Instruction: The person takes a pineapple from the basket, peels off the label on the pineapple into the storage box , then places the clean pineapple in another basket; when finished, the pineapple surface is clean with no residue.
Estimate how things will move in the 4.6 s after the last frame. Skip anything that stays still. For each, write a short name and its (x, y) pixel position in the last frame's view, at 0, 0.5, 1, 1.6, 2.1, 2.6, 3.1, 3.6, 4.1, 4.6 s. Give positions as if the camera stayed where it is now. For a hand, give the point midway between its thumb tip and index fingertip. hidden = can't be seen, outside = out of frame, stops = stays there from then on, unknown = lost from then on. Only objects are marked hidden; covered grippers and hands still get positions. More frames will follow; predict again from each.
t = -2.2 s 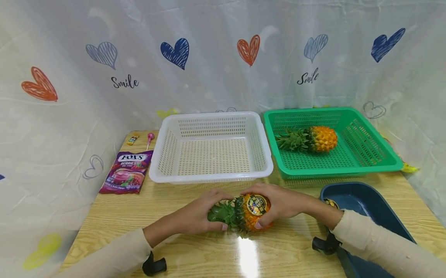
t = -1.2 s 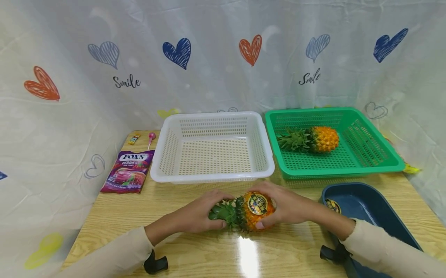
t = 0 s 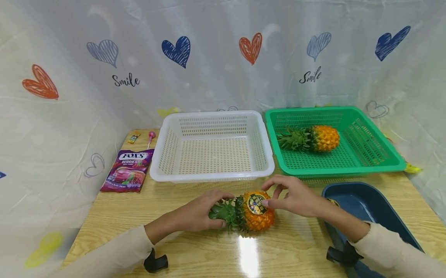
right hand: (261, 197) (255, 198) (255, 198) (254, 199) stops

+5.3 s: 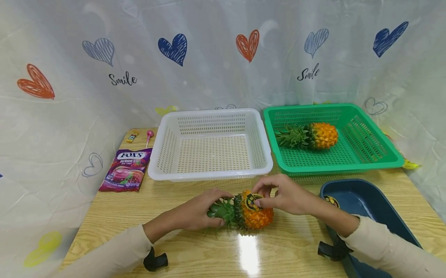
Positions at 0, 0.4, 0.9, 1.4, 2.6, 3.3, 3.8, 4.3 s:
round black and yellow label sticker: (255, 202) (256, 200) (259, 204) (264, 207) (296, 201) (315, 202) (325, 204) (333, 208)
right hand: (252, 201) (253, 200) (257, 202) (264, 206) (296, 197) (316, 198) (327, 199) (338, 203)

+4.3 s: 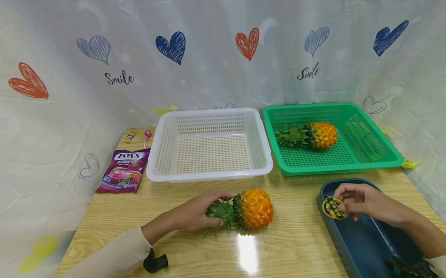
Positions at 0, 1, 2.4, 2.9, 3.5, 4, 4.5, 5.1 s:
round black and yellow label sticker: (334, 208) (342, 218) (344, 228) (344, 229) (344, 230) (344, 230) (344, 230) hidden
right hand: (338, 203) (348, 214) (346, 223) (349, 219) (340, 199) (316, 197) (290, 197) (263, 201)

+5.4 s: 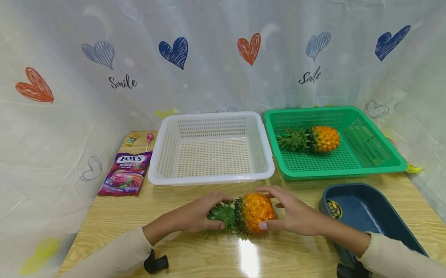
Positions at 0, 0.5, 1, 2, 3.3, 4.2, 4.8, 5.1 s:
small pineapple: (245, 214) (245, 214) (245, 214) (245, 214) (252, 214) (279, 205) (294, 189) (297, 183)
left hand: (228, 213) (228, 213) (228, 213) (228, 213) (222, 205) (206, 178) (205, 180) (205, 182)
right hand: (256, 205) (248, 208) (243, 212) (243, 211) (255, 210) (285, 199) (299, 184) (304, 177)

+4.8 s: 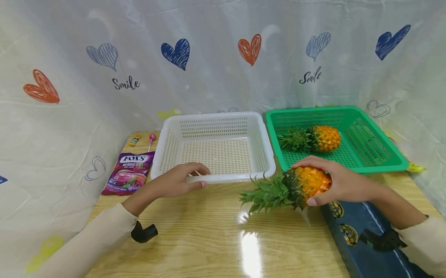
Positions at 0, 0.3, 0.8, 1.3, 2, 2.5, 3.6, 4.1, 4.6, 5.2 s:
small pineapple: (294, 188) (298, 182) (305, 172) (313, 159) (323, 149) (329, 147) (328, 145) (328, 149) (328, 152) (327, 153)
right hand: (299, 183) (304, 176) (310, 166) (317, 155) (329, 143) (335, 139) (335, 135) (334, 139) (332, 141) (331, 144)

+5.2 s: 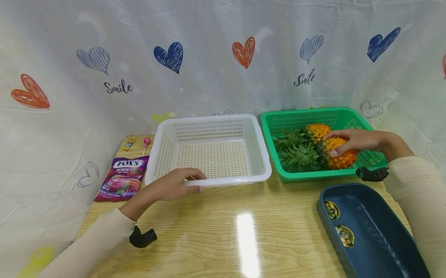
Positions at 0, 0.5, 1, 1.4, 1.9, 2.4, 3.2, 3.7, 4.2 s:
left hand: (204, 187) (204, 187) (204, 187) (204, 186) (204, 187) (204, 187) (204, 187) (200, 182) (197, 174)
right hand: (326, 146) (323, 146) (320, 148) (321, 148) (321, 149) (323, 149) (329, 146) (330, 137) (320, 128)

